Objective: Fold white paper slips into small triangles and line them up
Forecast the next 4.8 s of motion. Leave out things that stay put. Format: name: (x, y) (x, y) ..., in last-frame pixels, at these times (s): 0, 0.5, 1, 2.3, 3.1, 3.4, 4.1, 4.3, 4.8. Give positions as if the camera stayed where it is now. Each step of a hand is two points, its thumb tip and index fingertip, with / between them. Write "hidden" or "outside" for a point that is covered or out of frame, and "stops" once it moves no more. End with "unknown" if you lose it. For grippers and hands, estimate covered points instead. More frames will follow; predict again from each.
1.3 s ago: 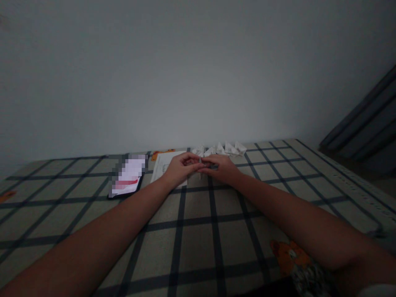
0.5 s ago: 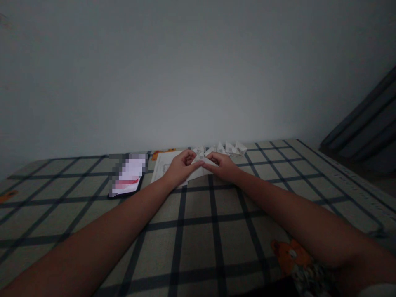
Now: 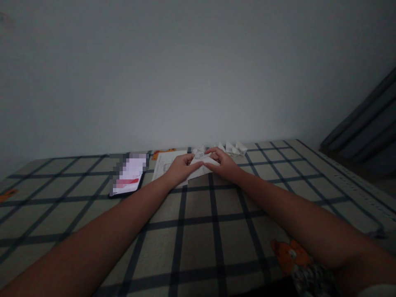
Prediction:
white printed paper slip: (201, 166) (201, 163) (198, 164) (200, 162) (201, 156) (202, 155) (200, 152) (201, 152) (205, 151)
left hand: (202, 163)/(202, 162) (200, 160)/(203, 156) (199, 159)/(197, 165) (199, 158)/(200, 161) (203, 163)/(200, 148) (201, 161)/(202, 156) (195, 159)/(196, 152) (195, 160)/(197, 154) (199, 160)/(199, 151)
right hand: (206, 165)/(205, 155) (203, 174)/(199, 165) (204, 170)/(202, 168) (206, 169)/(204, 160) (210, 156)/(211, 158) (210, 156)/(211, 157) (215, 155)/(210, 151) (213, 157)/(208, 152) (214, 153)/(210, 153)

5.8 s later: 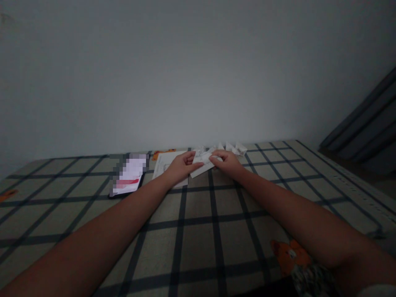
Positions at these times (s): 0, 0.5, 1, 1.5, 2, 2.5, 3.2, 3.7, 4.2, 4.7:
white printed paper slip: (204, 163) (203, 167) (203, 168) (201, 169) (200, 173) (200, 173) (200, 172) (201, 172) (204, 172) (206, 170)
left hand: (204, 164)/(204, 155) (203, 166)/(203, 163) (202, 168)/(203, 168) (202, 170)/(202, 170) (202, 173)/(201, 173) (202, 173)/(201, 173) (201, 173)/(203, 172) (204, 172)/(201, 175) (205, 174)/(204, 176) (205, 175)/(202, 178)
right hand: (212, 159)/(210, 162) (210, 159)/(206, 154) (211, 155)/(207, 150) (207, 171)/(208, 170) (210, 174)/(209, 175) (213, 174)/(213, 177) (215, 168)/(212, 174) (208, 175)/(209, 174) (210, 172)/(209, 171) (209, 171)/(212, 173)

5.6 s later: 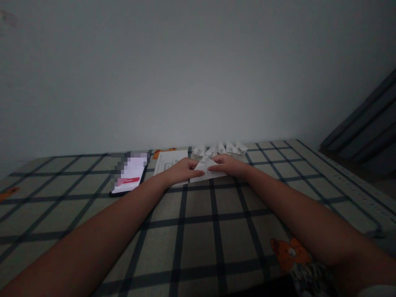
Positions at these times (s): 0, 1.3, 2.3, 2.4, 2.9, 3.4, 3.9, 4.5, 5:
white printed paper slip: (206, 169) (208, 167) (210, 171) (209, 171) (201, 156) (198, 164) stops
left hand: (203, 174)/(203, 176) (195, 172)/(198, 174) (205, 173)/(210, 164) (205, 174)/(209, 168) (201, 160)/(198, 159) (197, 162)/(199, 162) (196, 163)/(195, 169) (197, 162)/(198, 162) (197, 162)/(197, 163)
right hand: (209, 170)/(211, 171) (213, 167)/(213, 167) (213, 168)/(213, 169) (212, 166)/(214, 170) (217, 149)/(206, 157) (208, 163)/(199, 157) (208, 168)/(198, 162) (207, 161)/(209, 171) (207, 162)/(208, 169)

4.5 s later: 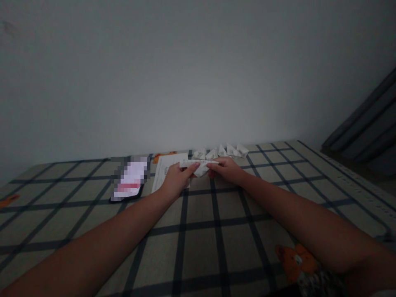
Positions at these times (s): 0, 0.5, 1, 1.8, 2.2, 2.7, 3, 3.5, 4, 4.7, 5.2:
left hand: (198, 165)/(199, 166) (198, 165)/(198, 167) (199, 167)/(199, 166) (191, 159)/(200, 166) (202, 169)/(200, 172) (199, 167)/(199, 170) (203, 171)/(201, 176) (201, 172)/(198, 176) (192, 167)/(190, 171) (193, 166)/(192, 170) (203, 171)/(202, 177)
right hand: (208, 165)/(211, 175) (208, 165)/(209, 173) (208, 168)/(210, 177) (206, 169)/(209, 173) (208, 166)/(209, 171) (208, 167)/(212, 175) (208, 169)/(208, 170) (208, 172)/(208, 173) (209, 170)/(210, 172) (211, 163)/(212, 166) (207, 172)/(209, 173)

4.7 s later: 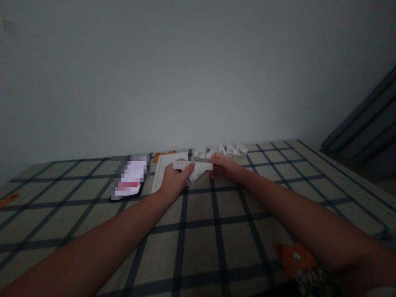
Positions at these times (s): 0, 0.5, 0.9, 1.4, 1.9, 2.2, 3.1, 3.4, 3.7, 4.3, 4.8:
white printed paper slip: (196, 170) (202, 174) (202, 177) (205, 175) (207, 172) (204, 169) (205, 169) (206, 167) (206, 166) stops
left hand: (193, 165)/(192, 169) (203, 170)/(202, 176) (202, 171)/(203, 171) (199, 169)/(200, 169) (196, 162)/(204, 165) (200, 167)/(201, 171) (202, 169)/(198, 174) (203, 170)/(201, 175) (203, 169)/(198, 176) (203, 169)/(203, 170) (202, 170)/(204, 170)
right hand: (210, 162)/(212, 165) (207, 171)/(209, 172) (206, 173)/(209, 174) (208, 171)/(212, 171) (210, 168)/(214, 169) (210, 167)/(212, 168) (209, 166)/(210, 170) (209, 164)/(211, 167) (210, 163)/(213, 166) stops

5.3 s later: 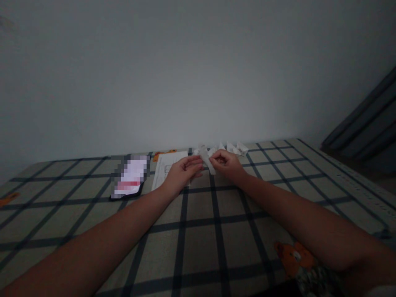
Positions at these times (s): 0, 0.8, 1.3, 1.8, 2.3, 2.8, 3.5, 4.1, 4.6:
white printed paper slip: (207, 160) (202, 159) (203, 165) (207, 170) (208, 175) (204, 170) (202, 169) (203, 163) (203, 160)
left hand: (201, 166)/(200, 158) (205, 174)/(207, 162) (204, 176)/(202, 155) (200, 164)/(205, 161) (202, 168)/(206, 167) (199, 166)/(200, 167) (198, 165)/(196, 170) (200, 167)/(201, 170) (199, 167)/(200, 171)
right hand: (211, 160)/(212, 163) (207, 170)/(207, 171) (209, 170)/(205, 159) (207, 170)/(205, 163) (208, 174)/(203, 166) (209, 168)/(206, 161) (209, 165)/(208, 165) (208, 163)/(208, 164) (206, 165)/(207, 166)

